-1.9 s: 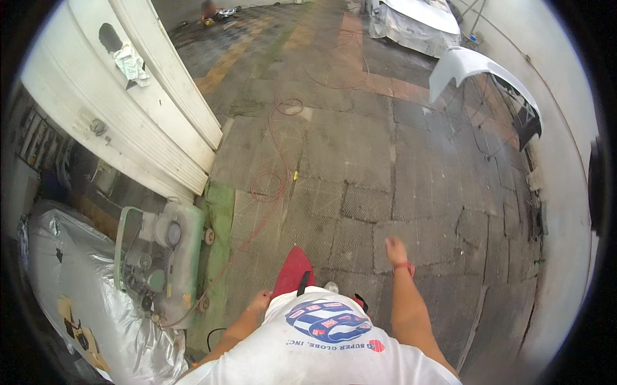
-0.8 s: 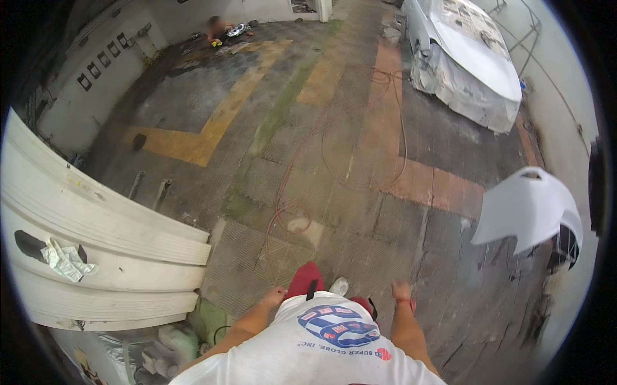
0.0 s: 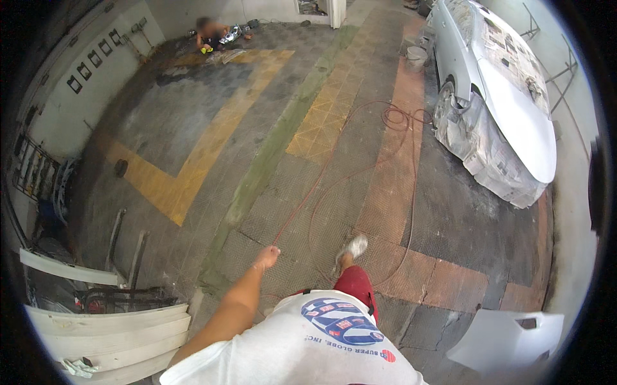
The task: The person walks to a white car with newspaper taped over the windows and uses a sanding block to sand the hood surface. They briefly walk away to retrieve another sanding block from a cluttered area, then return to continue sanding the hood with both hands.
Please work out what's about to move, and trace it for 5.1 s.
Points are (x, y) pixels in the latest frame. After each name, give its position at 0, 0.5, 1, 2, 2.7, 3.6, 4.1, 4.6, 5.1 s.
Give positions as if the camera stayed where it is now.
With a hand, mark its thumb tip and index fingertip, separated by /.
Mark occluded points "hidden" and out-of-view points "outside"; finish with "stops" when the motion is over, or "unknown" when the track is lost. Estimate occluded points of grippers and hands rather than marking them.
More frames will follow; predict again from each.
dark crumpled rag: hidden hidden (471, 3) (471, 3) (471, 3) (471, 3) (471, 3) (497, 19) (490, 9)
left hand: (279, 251)/(276, 252) (318, 193)/(316, 200) (329, 118)/(326, 126) (345, 49)/(342, 54) (368, 29)/(364, 32) (382, 12)/(380, 14) (389, 15)/(386, 17) stops
right hand: (381, 342)/(379, 345) (415, 146)/(417, 148) (410, 141)/(414, 146) (383, 25)/(384, 26) (410, 56)/(414, 61) (429, 24)/(432, 27) (469, 3)/(474, 4) (490, 14)/(495, 18) outside

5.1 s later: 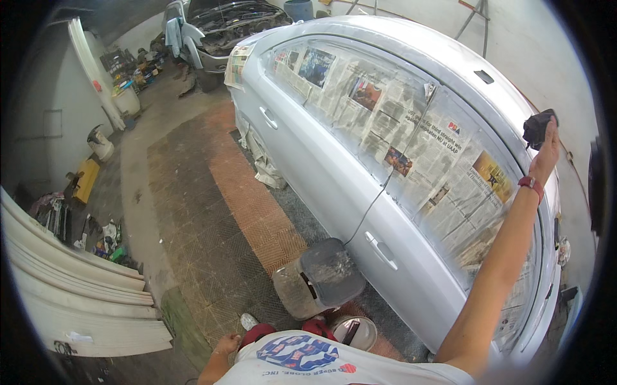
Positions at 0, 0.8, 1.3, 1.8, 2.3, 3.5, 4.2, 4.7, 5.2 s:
dark crumpled rag: (538, 128) (398, 269) (309, 312) (437, 96) (482, 103) (486, 112) stops
left hand: (238, 337)/(233, 337) (167, 283)/(167, 287) (184, 261)/(182, 266) (247, 101)/(250, 98) (336, 21)/(340, 18) (374, 25)/(382, 23) (367, 23)/(373, 22) (393, 29)/(402, 29) (368, 23)/(377, 22)
right hand: (547, 123)/(547, 119) (301, 326)/(311, 320) (285, 301)/(293, 294) (373, 63)/(381, 47) (430, 55)/(446, 58) (432, 55)/(445, 58) (429, 53)/(442, 55) (430, 53)/(443, 57) (434, 56)/(447, 59)

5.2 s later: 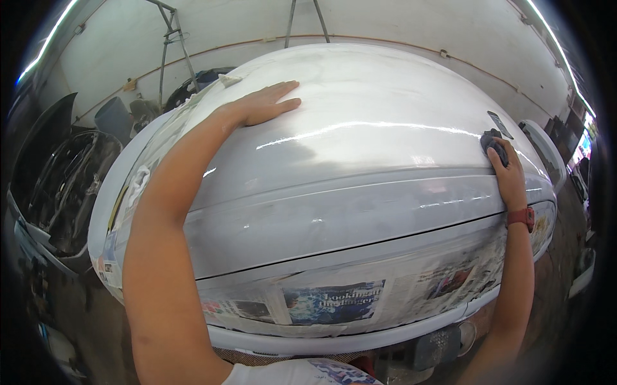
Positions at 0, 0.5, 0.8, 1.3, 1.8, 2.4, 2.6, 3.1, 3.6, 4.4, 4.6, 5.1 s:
dark crumpled rag: (494, 146) (495, 145) (496, 146) (494, 146) (494, 146) (494, 144) (494, 146) (521, 145) (310, 118) (380, 139) stops
left hand: (296, 102)/(293, 84) (223, 132)/(223, 113) (200, 151)/(200, 130) (278, 119)/(278, 95) (364, 144)/(366, 110) (275, 157)/(280, 123) (240, 166)/(245, 134) (187, 179)/(184, 159) (291, 152)/(293, 117) (285, 106)/(291, 85) (269, 109)/(279, 89) (226, 126)/(236, 105)
right hand: (491, 150)/(495, 140) (493, 149)/(495, 139) (493, 149)/(496, 139) (493, 149)/(497, 139) (492, 149)/(496, 139) (490, 147)/(495, 139) (490, 147)/(495, 138) (515, 130)/(516, 124) (300, 124)/(312, 113) (370, 137)/(385, 126) stops

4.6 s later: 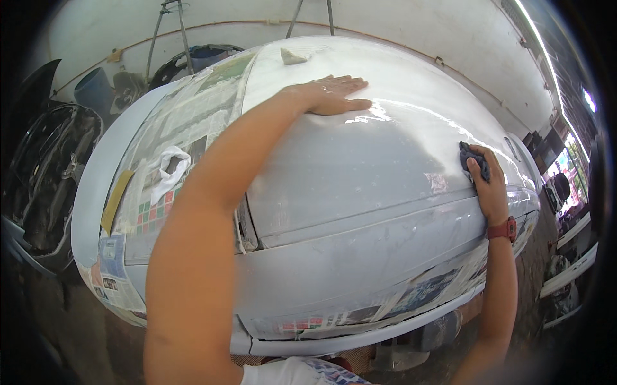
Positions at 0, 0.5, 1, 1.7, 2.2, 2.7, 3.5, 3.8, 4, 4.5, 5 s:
dark crumpled rag: (473, 161) (476, 161) (474, 161) (462, 147) (499, 205) (279, 377) (158, 352) (77, 325) (84, 329) (51, 309) (32, 294)
left hand: (370, 106)/(364, 84) (313, 112)/(311, 88) (281, 121)/(278, 96) (250, 224)/(231, 184) outside outside outside outside outside unknown
right hand: (472, 160)/(475, 150) (473, 160)/(475, 150) (472, 159)/(475, 149) (459, 148)/(461, 139) (496, 206)/(498, 193) (275, 381)/(282, 372) (156, 361)/(164, 350) (80, 332)/(82, 326) (81, 327)/(83, 321) (87, 339)/(91, 334) unknown

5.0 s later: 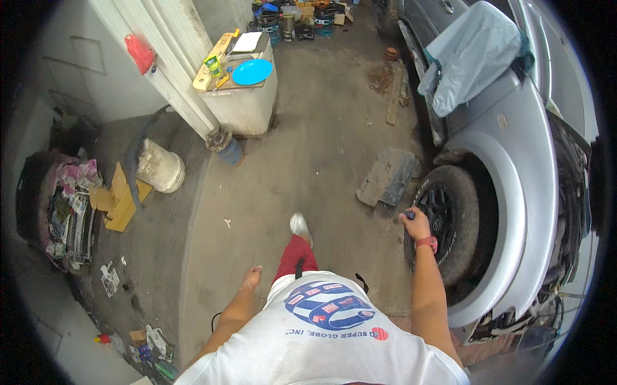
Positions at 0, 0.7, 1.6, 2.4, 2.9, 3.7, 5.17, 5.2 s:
dark crumpled rag: (409, 215) hidden (386, 69) (390, 7) outside outside (350, 6) (350, 5)
left hand: (264, 263)/(262, 266) (285, 120)/(281, 126) (310, 49)/(306, 56) (340, 16)/(337, 20) (340, 4)/(336, 7) outside (354, 2)/(356, 5) (354, 2)/(355, 5)
right hand: (403, 220)/(411, 217) (374, 193)/(381, 199) (381, 67)/(385, 71) (386, 6)/(388, 8) outside outside (351, 6)/(349, 6) (350, 6)/(348, 5)

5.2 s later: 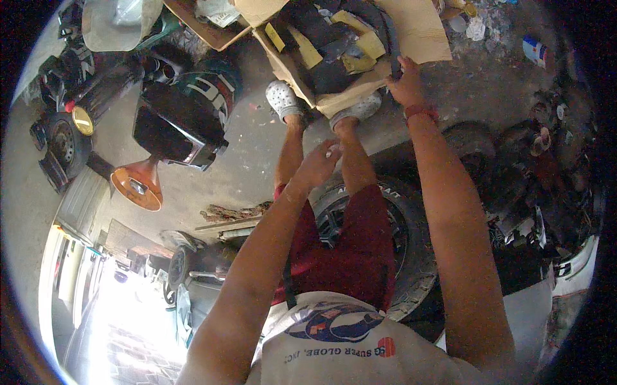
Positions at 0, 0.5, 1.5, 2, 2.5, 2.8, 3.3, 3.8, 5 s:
dark crumpled rag: (395, 70) (385, 109) (509, 200) (574, 183) hidden hidden hidden hidden hidden
left hand: (341, 151)/(336, 144) (343, 152)/(335, 138) (517, 174)/(502, 171) unknown
right hand: (383, 77)/(398, 57) (376, 111)/(386, 97) (535, 217)/(527, 193) (579, 229)/(577, 211) (539, 198)/(534, 194) (541, 185)/(536, 182) (580, 140)/(579, 137) unknown

